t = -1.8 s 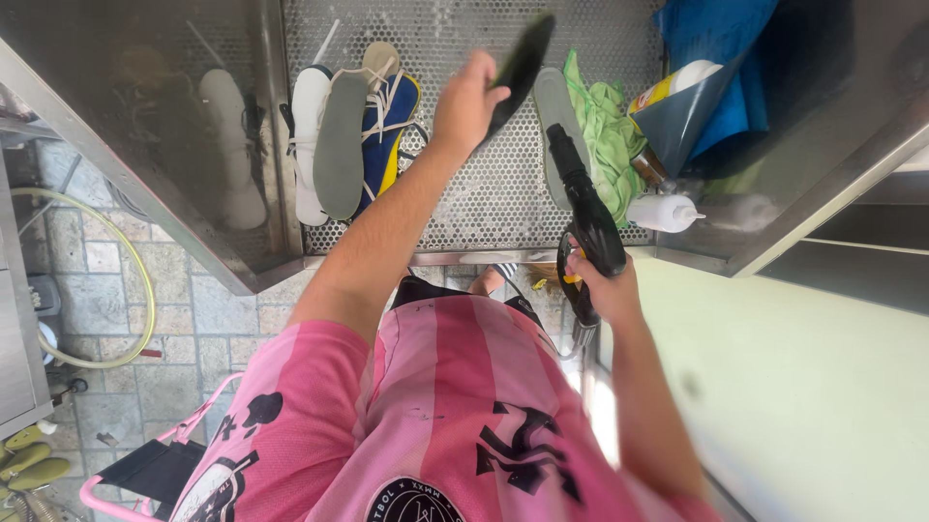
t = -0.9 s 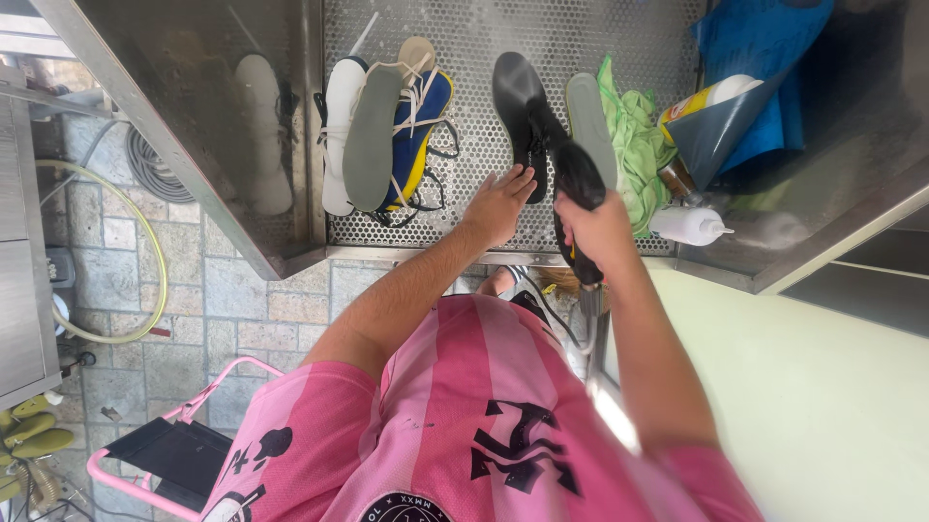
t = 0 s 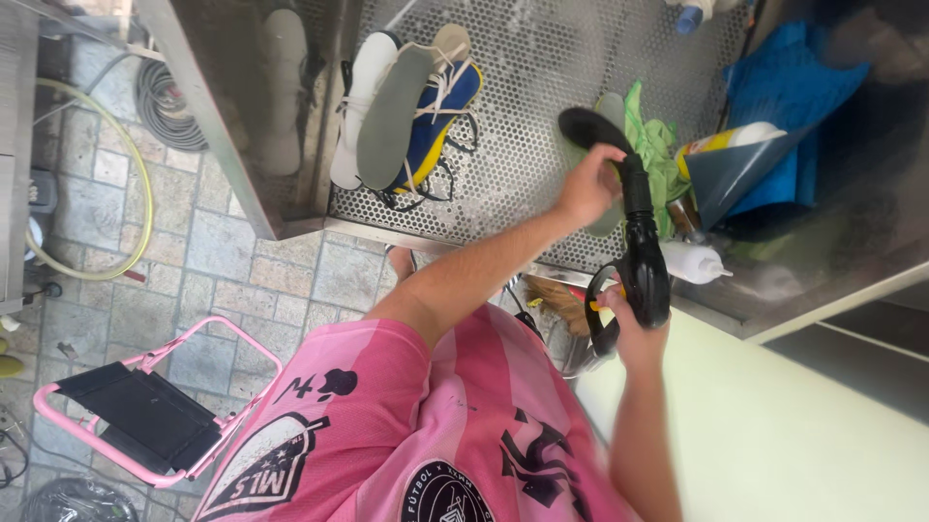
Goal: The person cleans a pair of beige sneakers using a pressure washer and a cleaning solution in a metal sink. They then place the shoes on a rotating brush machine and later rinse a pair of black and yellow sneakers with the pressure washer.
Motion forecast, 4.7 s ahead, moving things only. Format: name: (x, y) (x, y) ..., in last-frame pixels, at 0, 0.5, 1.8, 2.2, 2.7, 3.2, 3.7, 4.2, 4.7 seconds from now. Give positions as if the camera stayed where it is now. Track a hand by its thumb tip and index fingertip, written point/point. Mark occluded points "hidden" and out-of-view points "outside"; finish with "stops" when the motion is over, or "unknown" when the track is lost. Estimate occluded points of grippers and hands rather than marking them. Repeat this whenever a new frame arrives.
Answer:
black pressure washer gun: (643, 254) (583, 237) (603, 201) (605, 220) (597, 227) (572, 201) (572, 162) (565, 139) (567, 128)
black insole: (595, 135) (622, 156) stops
grey-green insole: (392, 116) (400, 93) (518, 128) (524, 125) (522, 99) stops
beige shoelaces: (436, 99) (436, 99) (412, 107) (402, 110) stops
left hand: (620, 188)/(615, 157) (413, 121)/(377, 88) (405, 153)/(395, 139) (512, 141)/(509, 105) (521, 181)/(522, 148) (510, 226)/(526, 179) (500, 228)/(527, 179) stops
right hand: (611, 295)/(617, 277) (572, 270)/(574, 261) (584, 227)/(591, 221) (584, 254)/(590, 243) (580, 255)/(582, 249) (553, 225)/(555, 231) (554, 186)/(556, 196) (547, 167)/(550, 178) (548, 163)/(550, 172)

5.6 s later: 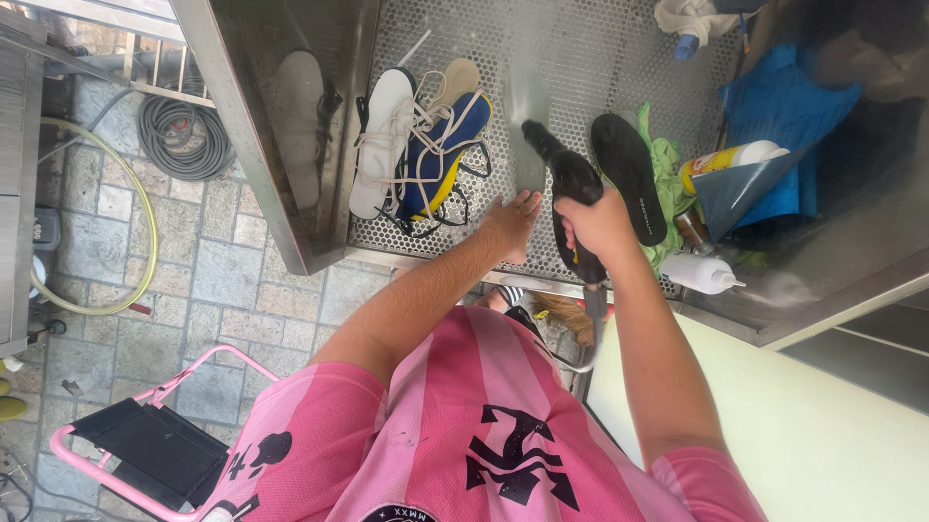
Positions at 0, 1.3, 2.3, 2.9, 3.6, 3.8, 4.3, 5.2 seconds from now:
black pressure washer gun: (570, 175) (605, 241) (583, 178) (572, 186) (590, 213) (605, 204) (654, 293) (577, 272)
grey-green insole: (527, 130) (534, 141) (527, 139) (525, 138) (528, 140) (527, 140) (579, 163) (612, 189)
blue and white insole: (443, 154) (443, 154) (443, 154) (443, 154) (443, 154) (443, 154) (443, 154) (461, 121)
left hand: (514, 255)/(537, 203) (535, 153)/(527, 132) (516, 242)/(538, 202) (513, 236)/(538, 202) (513, 239)/(539, 201) (530, 203)/(529, 181) (585, 165)/(579, 133) (467, 138)/(449, 100)
right hand: (559, 203)/(564, 214) (587, 276)/(594, 261) (565, 204)/(567, 209) (555, 217)/(556, 223) (571, 238)/(573, 238) (585, 239)/(585, 230) (632, 330)/(639, 311) (561, 309)/(575, 298)

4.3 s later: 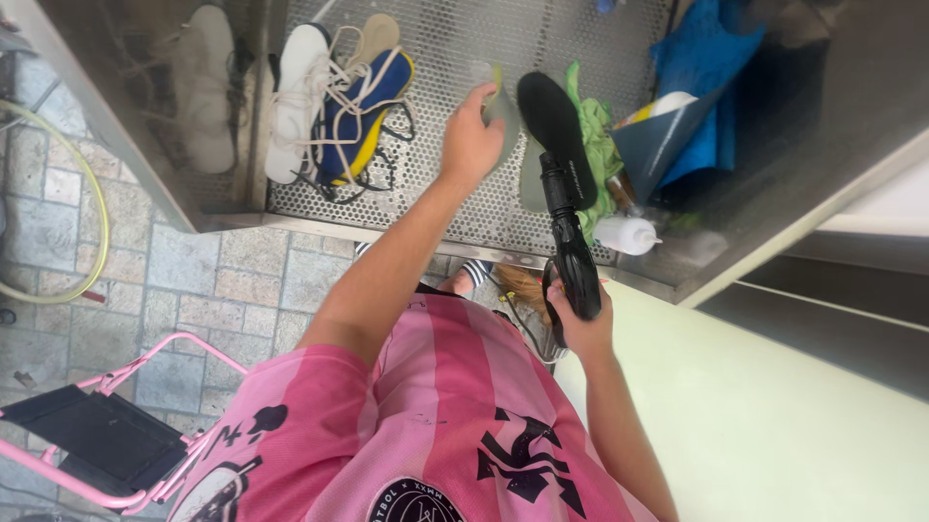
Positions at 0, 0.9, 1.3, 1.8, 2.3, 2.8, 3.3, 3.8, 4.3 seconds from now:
black pressure washer gun: (572, 254) (500, 236) (486, 234) (516, 212) (500, 182) (473, 160) (503, 171) (500, 192) (499, 162)
grey-green insole: (499, 123) (534, 150) stops
blue and white insole: (363, 113) (377, 80) outside (431, 67) (437, 98) (437, 98) (437, 98) (450, 96) (449, 97)
left hand: (498, 121)/(490, 87) (385, 99)/(362, 57) outside (418, 125)/(404, 103) (255, 474)/(288, 457) (253, 426)/(316, 412) (387, 291)/(424, 300) (459, 181)/(450, 140) (457, 180)/(451, 149)
right hand: (550, 292)/(558, 273) (483, 274)/(500, 263) (467, 269)/(486, 258) (497, 248)/(509, 247) (490, 221)/(505, 214) (467, 197)/(484, 189) (487, 199)/(495, 196) (484, 221)/(491, 222) (481, 192)/(486, 197)

